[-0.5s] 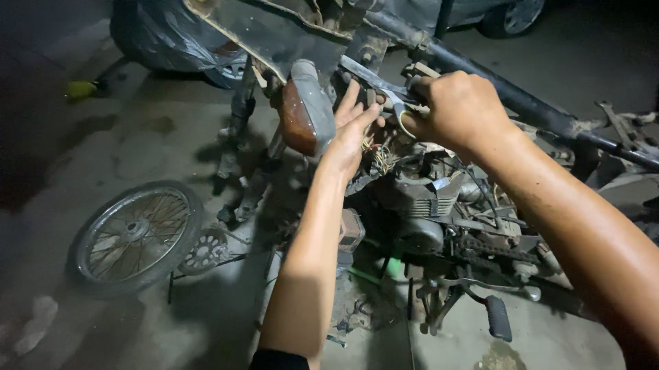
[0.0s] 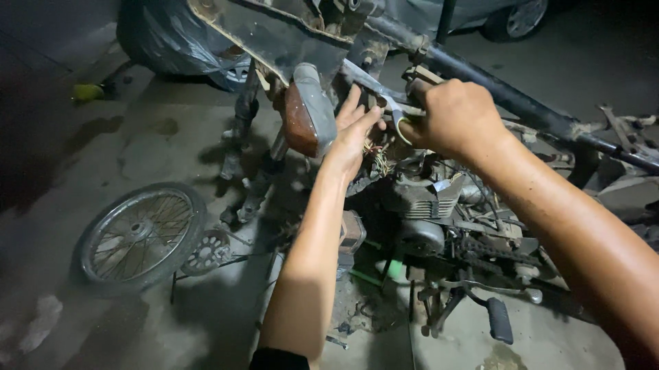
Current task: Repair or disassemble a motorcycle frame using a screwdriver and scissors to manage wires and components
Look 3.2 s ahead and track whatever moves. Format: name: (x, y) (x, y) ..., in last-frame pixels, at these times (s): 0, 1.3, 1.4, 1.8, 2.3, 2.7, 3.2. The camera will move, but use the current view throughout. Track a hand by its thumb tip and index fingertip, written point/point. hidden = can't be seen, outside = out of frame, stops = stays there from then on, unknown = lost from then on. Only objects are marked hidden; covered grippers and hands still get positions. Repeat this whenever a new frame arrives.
left hand: (376, 110)/(354, 90) (358, 91)/(366, 95) (359, 91)/(366, 95) (356, 92)/(356, 78) (356, 93)/(350, 80) (356, 94)/(349, 78) (357, 95)/(350, 85)
right hand: (400, 130)/(420, 99) (404, 135)/(425, 107) (395, 137)/(418, 105) (384, 133)/(410, 123) (385, 131)/(411, 125) (387, 125)/(411, 121) (390, 122)/(414, 116)

